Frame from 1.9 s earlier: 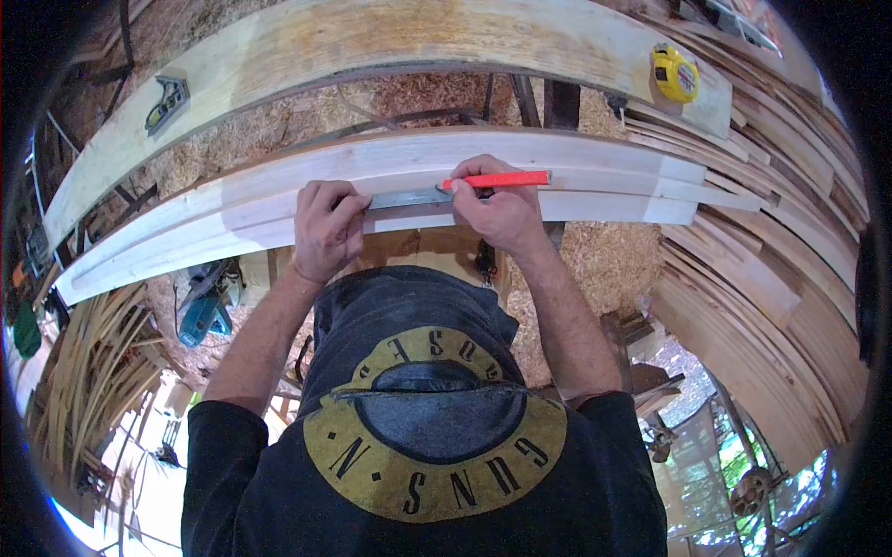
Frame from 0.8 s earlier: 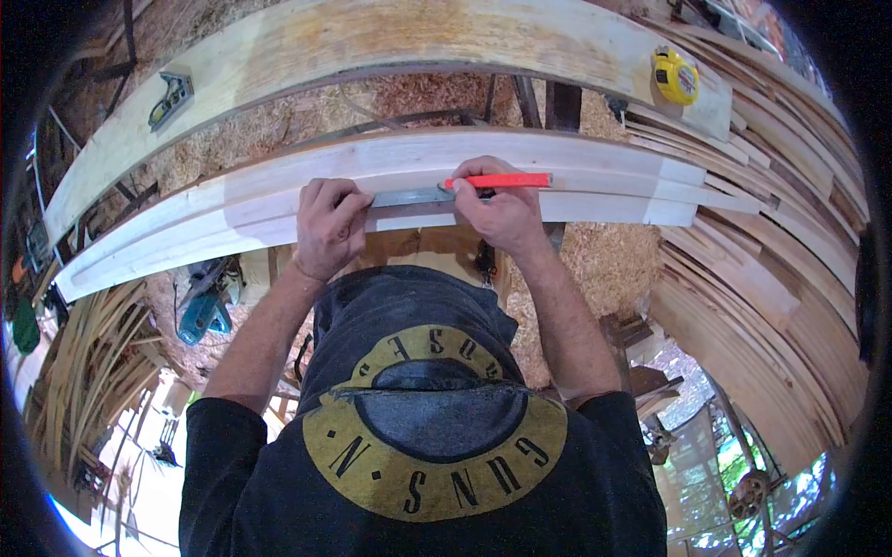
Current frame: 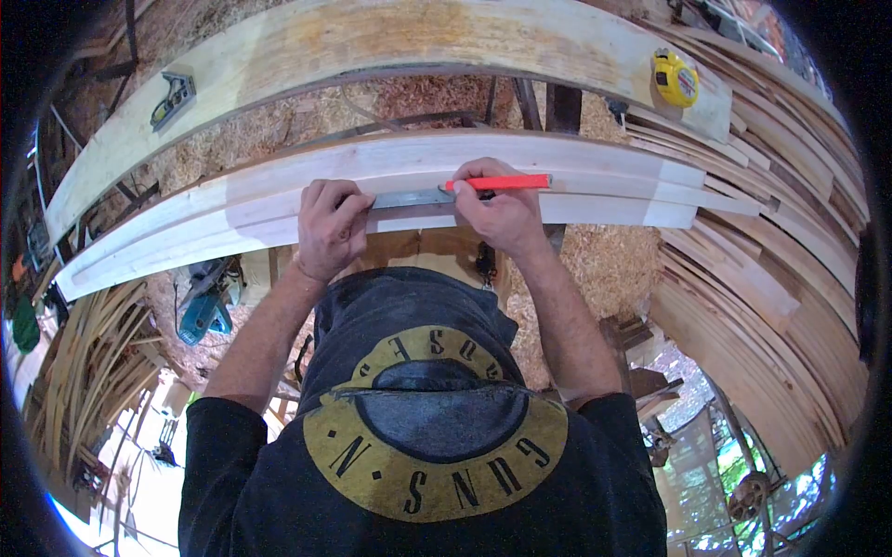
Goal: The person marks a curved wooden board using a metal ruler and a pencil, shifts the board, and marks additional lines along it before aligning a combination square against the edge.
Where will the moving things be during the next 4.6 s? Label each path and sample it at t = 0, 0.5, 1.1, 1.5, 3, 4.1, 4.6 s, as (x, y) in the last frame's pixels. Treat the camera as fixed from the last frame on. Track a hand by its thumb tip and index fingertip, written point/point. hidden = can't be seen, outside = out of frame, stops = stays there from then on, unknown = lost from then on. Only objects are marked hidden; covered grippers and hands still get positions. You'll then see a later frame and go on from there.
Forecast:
red carpenter's pencil: (498, 182) (523, 179) (504, 180) (501, 180) (484, 182) stops
right hand: (459, 186)/(460, 182) (479, 178)/(481, 171) (463, 183)/(465, 176) (461, 183)/(463, 178) (446, 187)/(449, 185) stops

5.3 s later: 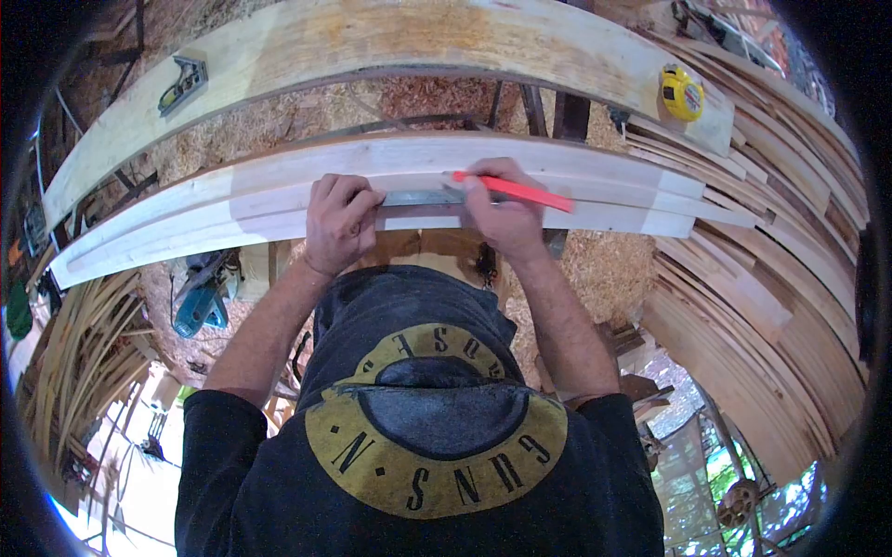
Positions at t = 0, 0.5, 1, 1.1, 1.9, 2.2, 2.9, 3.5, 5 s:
red carpenter's pencil: (511, 189) (584, 192) (565, 193) (563, 193) (552, 189) (551, 187) (546, 190) (454, 191) (451, 194)
metal ruler: (443, 196) (443, 197) (427, 197) (427, 198) (421, 197) (420, 197) (413, 197) (400, 198) (400, 198)
left hand: (371, 207)/(379, 197) (369, 209)/(378, 197) (351, 214)/(360, 199) (350, 215)/(359, 200) (341, 211)/(349, 199) stops
right hand: (469, 182)/(471, 178) (559, 195)/(555, 195) (521, 195)/(524, 191) (519, 194)/(523, 190) (510, 193)/(511, 192) (509, 193)/(509, 191) (533, 168)/(511, 164) (417, 193)/(418, 188) (416, 193)/(417, 189)

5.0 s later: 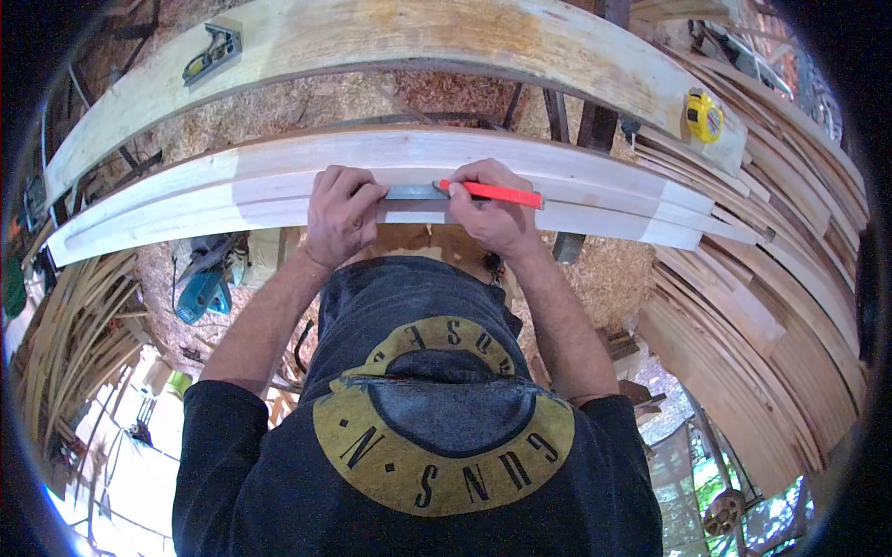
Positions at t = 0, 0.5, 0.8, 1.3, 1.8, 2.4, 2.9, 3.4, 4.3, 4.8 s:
red carpenter's pencil: (491, 192) (508, 191) (498, 196) (478, 193) (476, 193) (474, 192) (474, 192) (474, 193) (551, 186) (540, 181)
metal ruler: (436, 192) (440, 193) (437, 193) (425, 192) (424, 192) (423, 191) (423, 192) (423, 192) (420, 196) (405, 191)
left hand: (373, 202)/(383, 189) (373, 205)/(384, 189) (373, 206)/(383, 191) (374, 205)/(382, 189) (373, 204)/(383, 188) (373, 203)/(382, 189) (376, 203)/(382, 189) (374, 203)/(382, 188) (339, 208)/(348, 194) (327, 207)/(336, 192)
right hand: (456, 188)/(457, 185) (471, 176)/(472, 171) (458, 190)/(462, 183) (441, 191)/(444, 186) (439, 190)/(442, 186) (438, 189)/(441, 185) (440, 189)/(443, 185) (438, 188)/(443, 184) (511, 192)/(512, 197) (496, 188)/(497, 190)

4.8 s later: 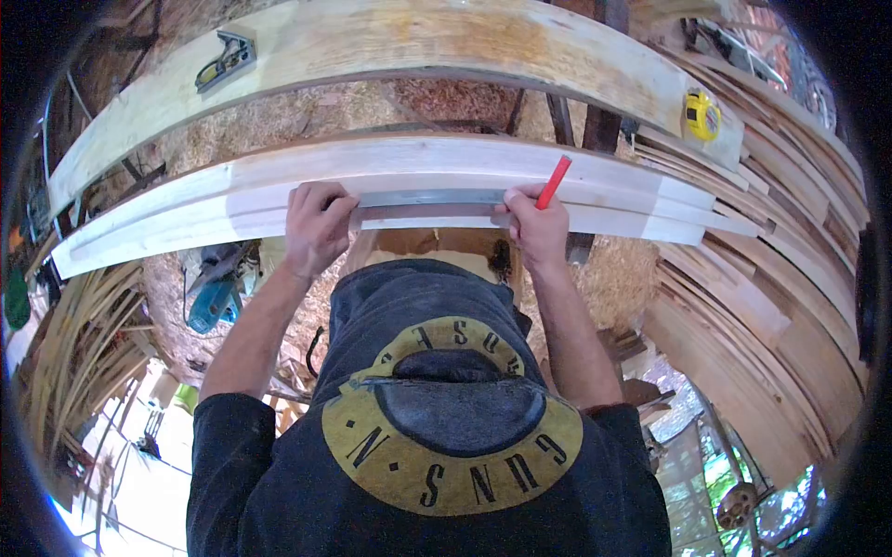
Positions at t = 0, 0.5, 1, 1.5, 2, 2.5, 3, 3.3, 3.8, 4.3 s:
red carpenter's pencil: (552, 184) (550, 185) (548, 183) (556, 185) (460, 188) (454, 189) (454, 191) (453, 191) (452, 191) (469, 186)
metal ruler: (424, 196) (424, 197) (423, 197) (416, 197) (405, 197) stops
right hand: (510, 192)/(511, 193) (508, 193)/(510, 195) (511, 191)/(510, 193) (537, 162)/(518, 163) (419, 191)/(422, 183) (416, 193)/(417, 186) (416, 194)/(417, 187) (416, 193)/(416, 187) (415, 193)/(416, 187) (424, 185)/(426, 180)

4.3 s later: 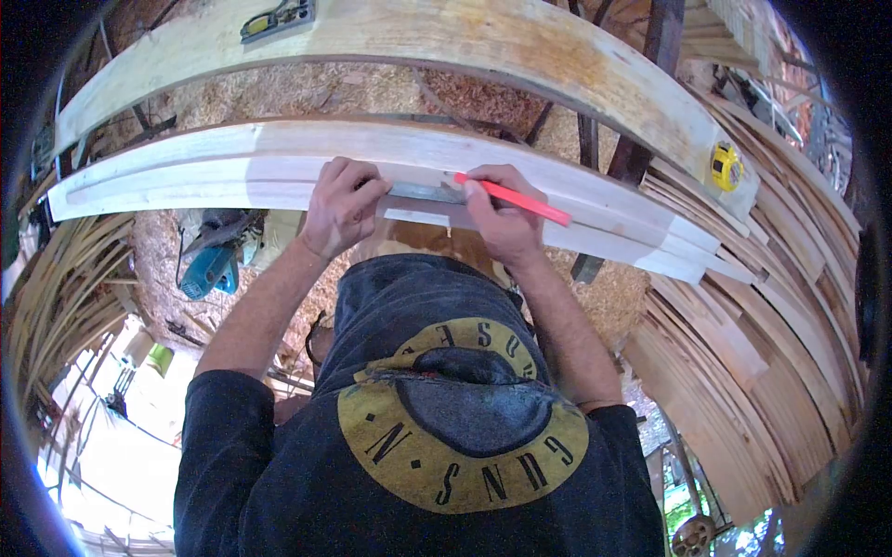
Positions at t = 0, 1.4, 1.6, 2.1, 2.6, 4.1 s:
red carpenter's pencil: (510, 196) (480, 195) (479, 195) (478, 196) (479, 196) (563, 202)
metal ruler: (439, 194) (427, 193) (426, 193) (426, 193) (427, 193) (458, 199)
right hand: (466, 187)/(469, 182) (443, 190)/(444, 181) (442, 190)/(442, 181) (442, 190)/(442, 182) (441, 192)/(443, 183) (543, 209)/(540, 219)

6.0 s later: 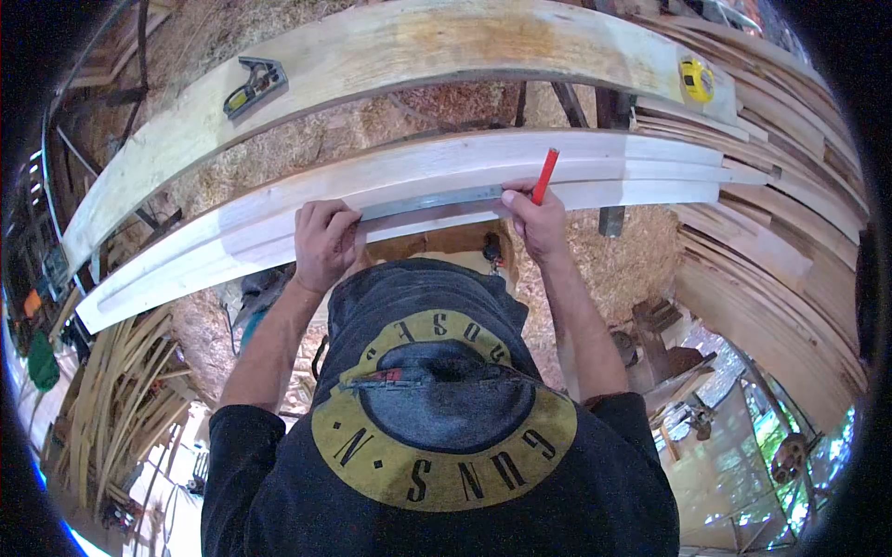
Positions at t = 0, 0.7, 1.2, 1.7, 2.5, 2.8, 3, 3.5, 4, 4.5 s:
red carpenter's pencil: (544, 178) (545, 179) (545, 178) (544, 177) (460, 175) (450, 176) (448, 178) (450, 178) (566, 155) (593, 168)
metal ruler: (425, 201) (423, 201) (423, 201) (423, 201) (408, 205) (407, 207) (406, 206) (407, 206) (414, 217) (413, 221)
left hand: (353, 224)/(357, 215) (352, 228)/(356, 214) (354, 227)/(358, 213) (353, 229)/(357, 215) (354, 232)/(357, 216) (358, 230)/(356, 216) (357, 232)/(356, 217) (355, 233)/(357, 216) (361, 242)/(359, 226) (353, 245)/(353, 231)
right hand: (506, 194)/(506, 189) (506, 194)/(506, 187) (506, 195)/(506, 186) (506, 193)/(506, 185) (417, 182)/(420, 183) (413, 185)/(418, 187) (412, 186)/(416, 188) (412, 186)/(416, 189) (540, 154)/(529, 149) (569, 182)/(561, 179)

